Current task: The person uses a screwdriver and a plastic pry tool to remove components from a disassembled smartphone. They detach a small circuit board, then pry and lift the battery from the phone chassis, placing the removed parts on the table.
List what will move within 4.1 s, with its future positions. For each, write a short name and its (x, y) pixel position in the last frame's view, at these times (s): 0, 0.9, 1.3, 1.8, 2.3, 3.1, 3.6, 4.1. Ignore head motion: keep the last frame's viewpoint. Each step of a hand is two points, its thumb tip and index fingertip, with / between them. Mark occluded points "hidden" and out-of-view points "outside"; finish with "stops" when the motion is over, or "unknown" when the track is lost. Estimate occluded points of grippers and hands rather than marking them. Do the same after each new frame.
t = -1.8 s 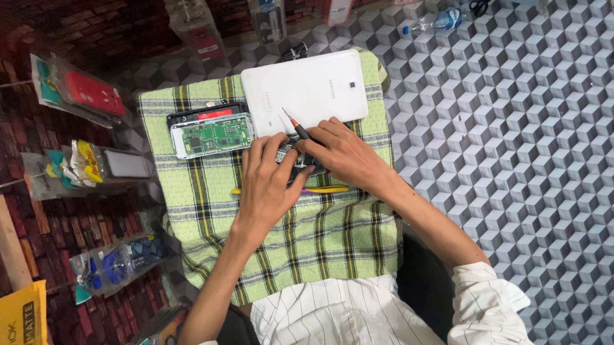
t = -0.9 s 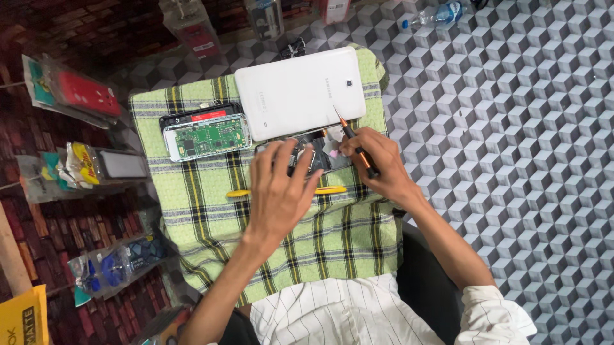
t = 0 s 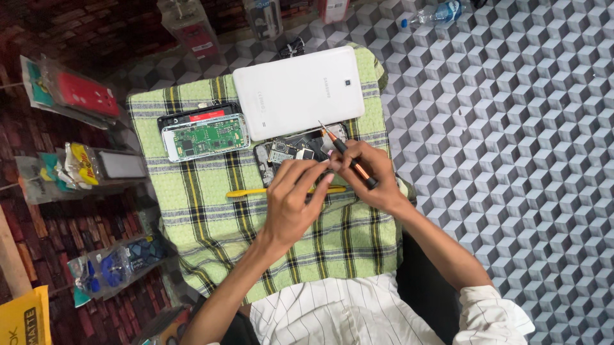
orange and black screwdriver: (347, 156) (332, 155) (331, 156) (326, 151) (326, 162) (355, 149) (352, 145) (358, 142)
left hand: (328, 178)/(324, 165) (306, 167)/(304, 158) (305, 167)/(304, 159) (305, 167)/(303, 158) (305, 166)/(303, 158) (321, 176)/(317, 158) (330, 183)/(327, 158) (330, 183)/(328, 157)
right hand: (338, 166)/(345, 166) (328, 166)/(326, 159) (327, 170)/(325, 165) (337, 177)/(321, 159) (330, 176)/(325, 169) (351, 160)/(349, 154) (344, 156)/(345, 150) (345, 151)/(350, 146)

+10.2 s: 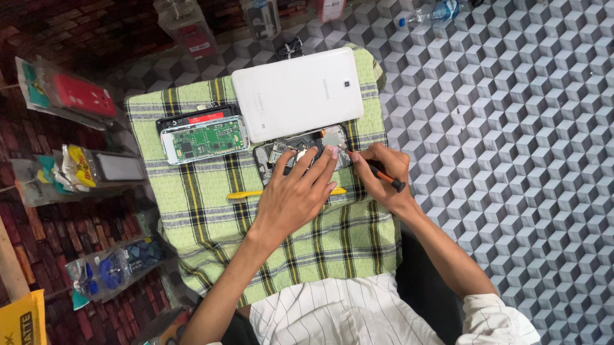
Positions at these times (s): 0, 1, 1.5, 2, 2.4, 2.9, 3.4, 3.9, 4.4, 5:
orange and black screwdriver: (372, 170) (377, 165) (356, 172) (361, 170) (349, 175) (365, 166) (360, 168) (345, 172) (360, 164) (352, 170)
right hand: (355, 154)/(362, 163) (360, 149)/(363, 154) (342, 168)/(342, 162) (344, 162)/(344, 156) (340, 179)/(334, 159) (348, 161)/(348, 154) (344, 162)/(343, 156) (343, 170)/(335, 157) (352, 164)/(347, 155) (348, 170)/(337, 158)

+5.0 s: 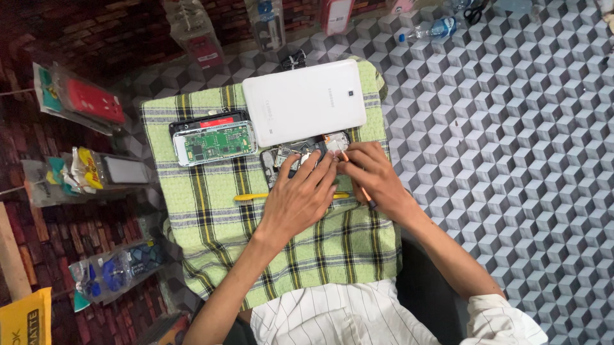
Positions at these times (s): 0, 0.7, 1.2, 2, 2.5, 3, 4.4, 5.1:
orange and black screwdriver: (356, 176) (356, 172) (370, 167) (364, 173) (360, 173) (363, 166) (398, 161) (357, 185)
right hand: (351, 177)/(342, 165) (350, 181)/(343, 165) (364, 164)/(356, 158) (359, 168)/(353, 164) (351, 174)/(345, 159) (361, 166)/(350, 156) (371, 137)/(384, 144) (346, 178)/(351, 171)

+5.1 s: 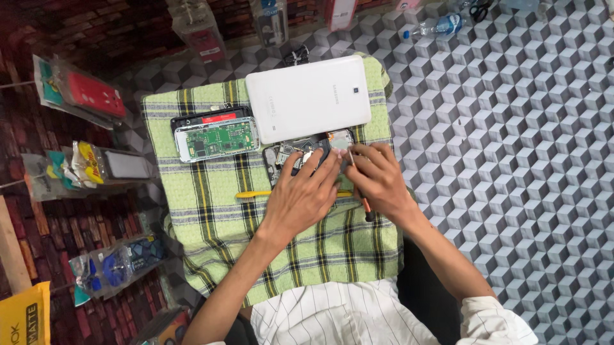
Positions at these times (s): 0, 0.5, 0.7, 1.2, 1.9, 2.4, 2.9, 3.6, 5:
orange and black screwdriver: (360, 184) (383, 170) (376, 173) (373, 177) (383, 177) (362, 262) (283, 185) (265, 168) (248, 188)
yellow and purple toothbrush: (294, 194) (294, 194) (294, 194) (294, 194) (294, 194) (294, 194) (297, 195) (335, 170) (358, 159)
small phone circuit board: (296, 155) (296, 155) (296, 155) (296, 155) (296, 155) (296, 155) (296, 155) (296, 155) (317, 175)
left hand: (336, 186)/(334, 160) (336, 185)/(333, 164) (337, 185)/(336, 159) (337, 185)/(335, 156) (334, 186)/(334, 169) (362, 261)/(373, 240) (280, 195)/(274, 182) (262, 176)/(258, 163) (327, 194)/(315, 153)
right hand: (349, 177)/(354, 170) (366, 156)/(371, 159) (354, 156)/(363, 163) (360, 162)/(365, 168) (370, 160)/(374, 163) (331, 245)/(331, 233) (314, 202)/(317, 188) (366, 177)/(364, 169) (370, 168)/(373, 162)

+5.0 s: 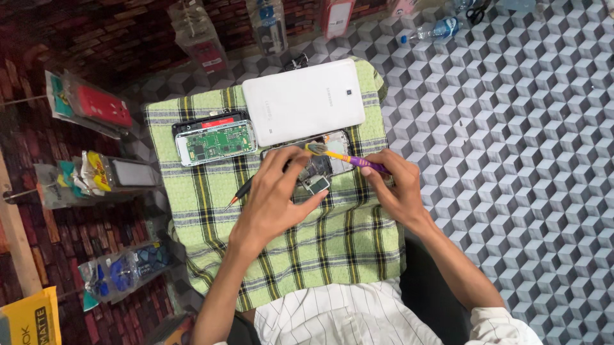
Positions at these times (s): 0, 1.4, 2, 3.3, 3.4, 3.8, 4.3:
yellow and purple toothbrush: (352, 160) (353, 144) (368, 146) (343, 148) (347, 146) (333, 160) (353, 145)
small phone circuit board: (313, 176) (297, 143) (296, 142) (304, 148) (306, 146) (295, 138) (290, 138)
left hand: (321, 194)/(308, 154) (281, 104)/(335, 119) (283, 104)/(333, 118) (272, 103)/(341, 131) (277, 102)/(340, 130) (261, 97)/(327, 116) (262, 100)/(315, 119)
right hand: (363, 168)/(367, 162) (368, 143)/(369, 143) (378, 145)/(381, 144) (359, 150)/(358, 147) (363, 148)/(365, 145) (348, 165)/(351, 157) (367, 149)/(369, 145)

